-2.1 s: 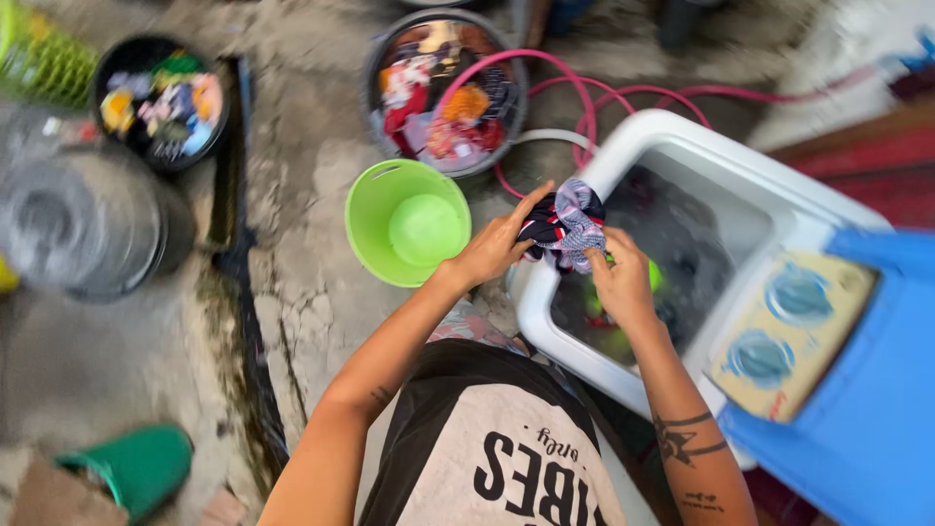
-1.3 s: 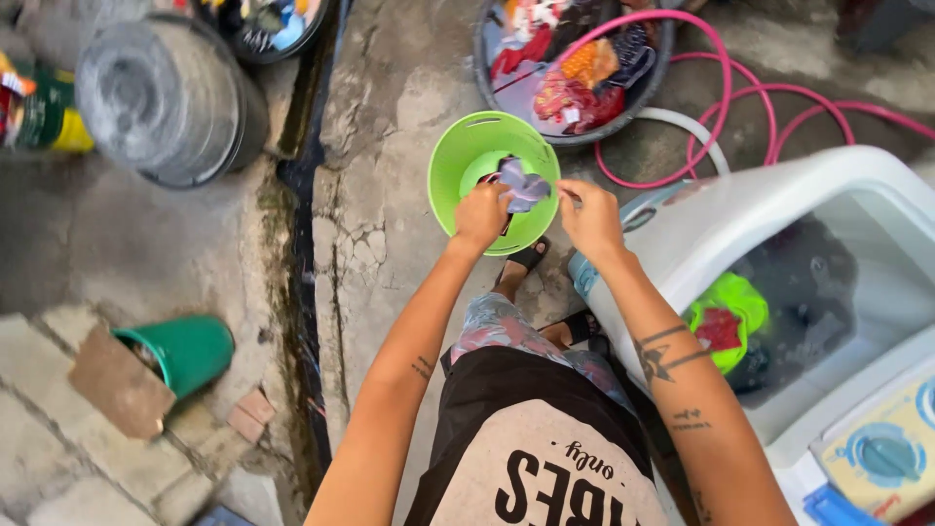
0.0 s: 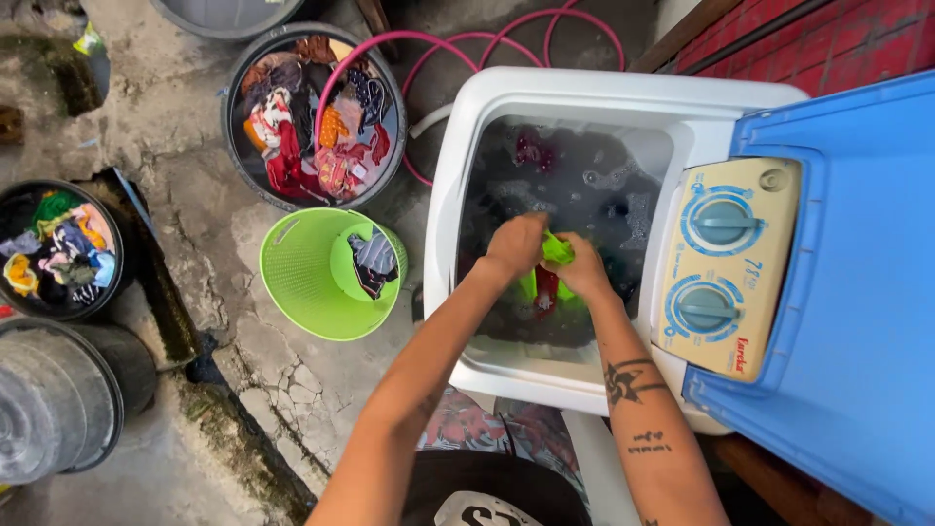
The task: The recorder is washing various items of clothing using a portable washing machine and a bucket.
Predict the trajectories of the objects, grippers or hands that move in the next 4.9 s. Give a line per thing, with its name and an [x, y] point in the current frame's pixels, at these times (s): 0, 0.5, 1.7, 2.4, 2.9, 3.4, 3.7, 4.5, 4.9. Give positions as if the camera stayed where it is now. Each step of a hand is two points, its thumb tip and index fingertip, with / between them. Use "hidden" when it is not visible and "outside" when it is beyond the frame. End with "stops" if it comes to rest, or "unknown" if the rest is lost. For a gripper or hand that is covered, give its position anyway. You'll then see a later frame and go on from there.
neon green garment: [554, 251] [624, 257] [598, 243] [571, 256] [592, 241] [442, 244] [382, 274] [371, 287] [371, 287]
left hand: [538, 245]/[541, 230] [608, 296]/[620, 279] [520, 331]/[564, 255] [560, 348]/[568, 308] [564, 303]/[588, 275] [308, 319]/[309, 319] [211, 346]/[202, 353] [336, 317]/[339, 314] [497, 303]/[503, 295]
right hand: [541, 264]/[555, 236] [636, 281]/[644, 265] [618, 314]/[655, 295] [579, 308]/[584, 283] [581, 328]/[599, 282] [404, 384]/[382, 337] [330, 358]/[324, 322] [350, 322]/[347, 309] [505, 294]/[512, 284]

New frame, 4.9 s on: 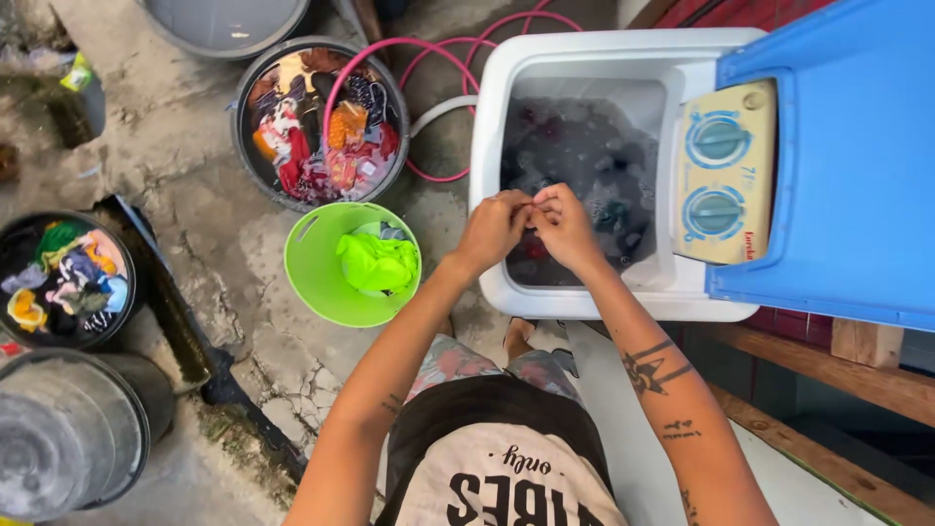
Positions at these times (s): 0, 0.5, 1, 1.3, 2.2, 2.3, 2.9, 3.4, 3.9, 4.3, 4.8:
black garment: hidden [544, 195] [553, 185] [587, 197] [690, 182] [703, 176] [629, 174] [622, 177] [624, 229] [586, 251] [548, 253]
left hand: [527, 209]/[531, 203] [531, 203]/[529, 193] [538, 202]/[538, 180] [575, 206]/[590, 150] [584, 225]/[586, 201] [582, 213]/[579, 202] [644, 191]/[629, 193] [634, 189]/[630, 189] [552, 227]/[558, 211] [552, 239]/[548, 234] [533, 189]/[531, 181]
right hand: [530, 210]/[535, 200] [559, 199]/[563, 182] [567, 186]/[572, 174] [613, 197]/[615, 178] [777, 198]/[803, 179] [800, 197]/[832, 178] [571, 248]/[569, 235] [611, 197]/[611, 177] [613, 240]/[608, 252] [588, 267]/[600, 249] [555, 167]/[555, 147]

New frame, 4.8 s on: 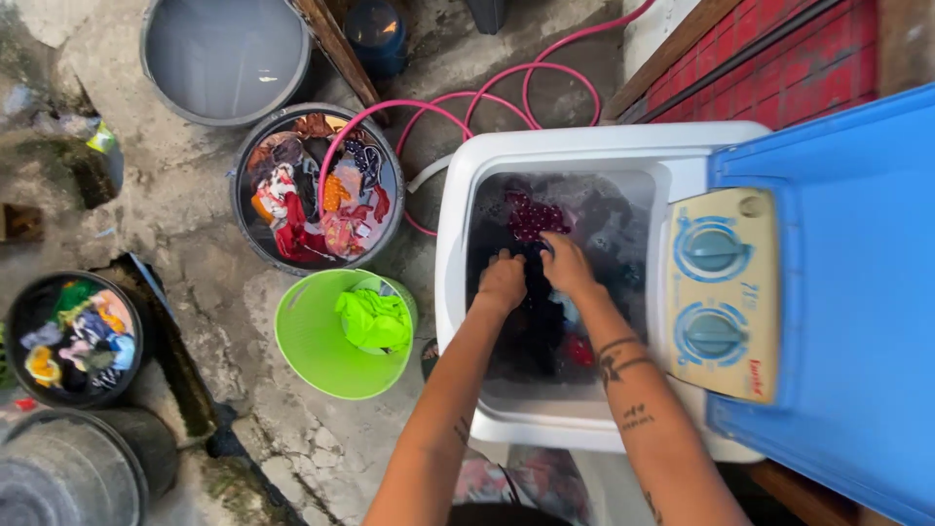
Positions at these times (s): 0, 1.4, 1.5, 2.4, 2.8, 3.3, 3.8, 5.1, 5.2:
maroon polka-dot garment: [535, 219] [606, 270] [604, 263] [582, 262] [598, 265] [597, 276] [572, 274] [348, 333] [341, 328]
left hand: [522, 273]/[520, 264] [559, 225]/[562, 216] [584, 222]/[578, 227] [603, 339]/[594, 263] [602, 324]/[617, 274] [540, 231]/[566, 219] [589, 352]/[581, 323] [310, 407]/[266, 381] [319, 399]/[278, 373]
right hand: [543, 251]/[543, 229] [683, 286]/[687, 261] [665, 291]/[666, 270] [600, 301]/[601, 269] [559, 365]/[577, 288] [580, 323]/[618, 286] [599, 294]/[598, 286] [354, 381]/[345, 369] [352, 382]/[343, 370]

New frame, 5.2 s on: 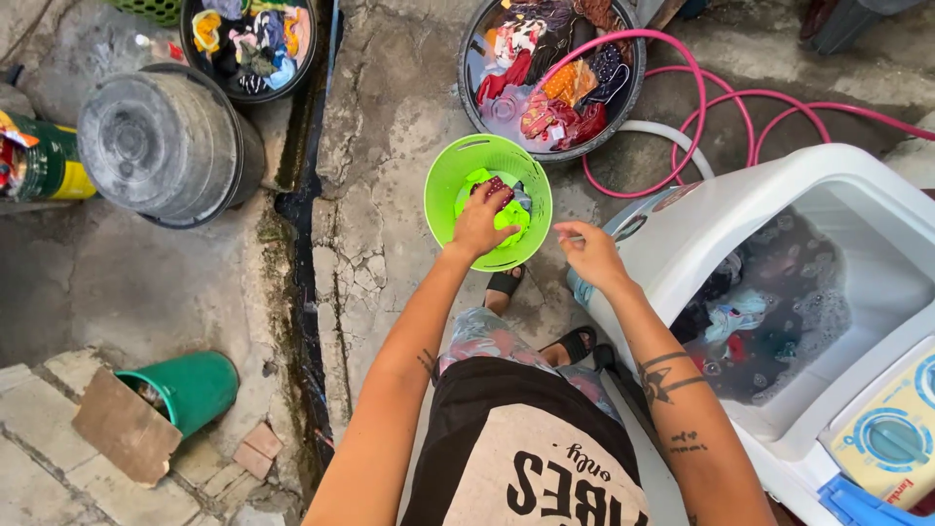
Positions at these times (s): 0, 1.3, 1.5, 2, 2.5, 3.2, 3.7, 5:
maroon polka-dot garment: [497, 190] [508, 209] stops
pink garment: hidden [693, 261] [690, 259] [786, 311] outside [813, 265] [741, 311] [805, 287]
left hand: [516, 232]/[504, 186] [721, 271]/[733, 254] [718, 273]/[735, 251] [838, 323]/[893, 282] outside outside outside/[934, 423] [926, 379]/outside
right hand: [562, 241]/[557, 227] [730, 255]/[762, 246] [735, 268]/[733, 267] outside outside [894, 346]/outside outside [912, 368]/outside

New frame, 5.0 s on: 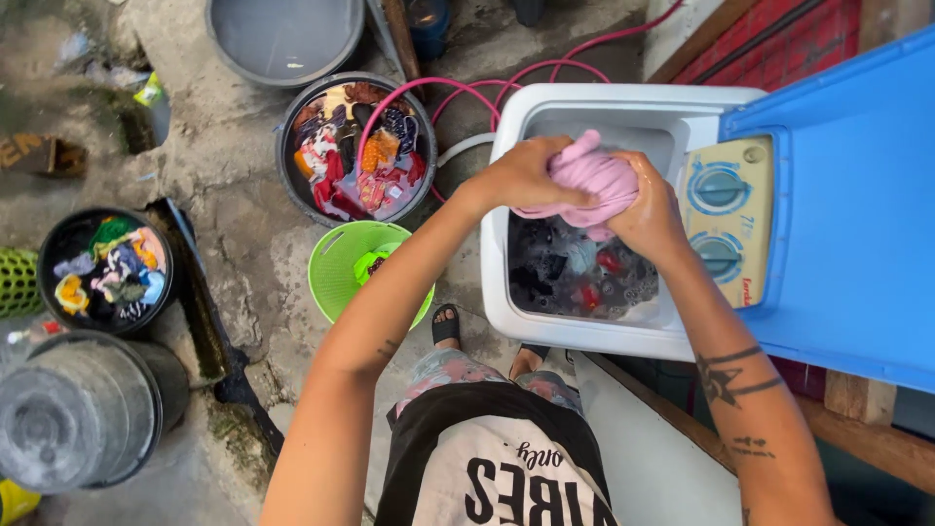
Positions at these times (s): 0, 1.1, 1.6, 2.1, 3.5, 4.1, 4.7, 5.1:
pink garment: [592, 184] [363, 267] [371, 268] stops
light blue floral garment: [580, 254] [580, 254] [580, 254] [580, 254] [671, 176] [597, 192] [594, 218] [603, 212]
left hand: [585, 212]/[581, 154] [336, 273]/[333, 268] [533, 209]/[535, 200] [534, 209]/[541, 193] [602, 194]/[608, 157] [580, 210]/[592, 163] [627, 240]/[624, 248] [591, 206]/[597, 193]
right hand: [585, 209]/[607, 165] [385, 248]/[372, 237] [538, 208]/[541, 198] [588, 215]/[591, 204] [755, 121]/[781, 106] [625, 212]/[634, 185] [640, 238]/[606, 189] [624, 209]/[623, 193]

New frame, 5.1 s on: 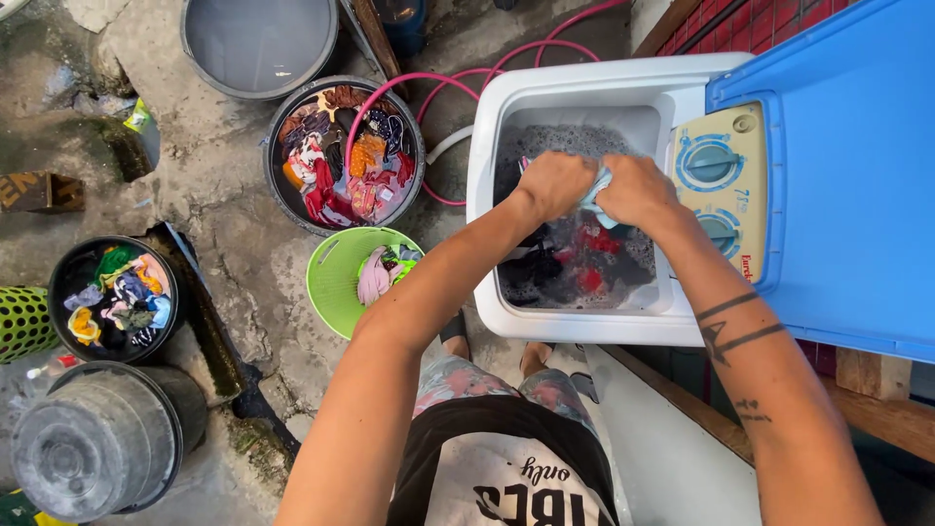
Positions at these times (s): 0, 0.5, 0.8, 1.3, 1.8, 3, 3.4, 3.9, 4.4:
light blue floral garment: [598, 193] [596, 169] [508, 196] [379, 258] [387, 280] stops
small red cloth: [596, 240] [596, 240] [596, 240] [596, 240] [596, 240] [559, 177] [597, 205] [578, 163] [582, 150]
left hand: [574, 189]/[580, 175] [573, 201]/[586, 131] [460, 230]/[446, 183] [325, 299]/[275, 278] [434, 217]/[435, 200] [547, 210]/[534, 160] [536, 243]/[564, 230] [570, 174]/[580, 171] [572, 152]/[577, 156]
right hand: [607, 189]/[606, 173] [608, 181]/[600, 142] [488, 214]/[472, 170] [346, 267]/[331, 252] [436, 220]/[428, 212] [559, 156]/[553, 178] [590, 143]/[578, 173] [577, 226]/[591, 225] [530, 246]/[549, 214]

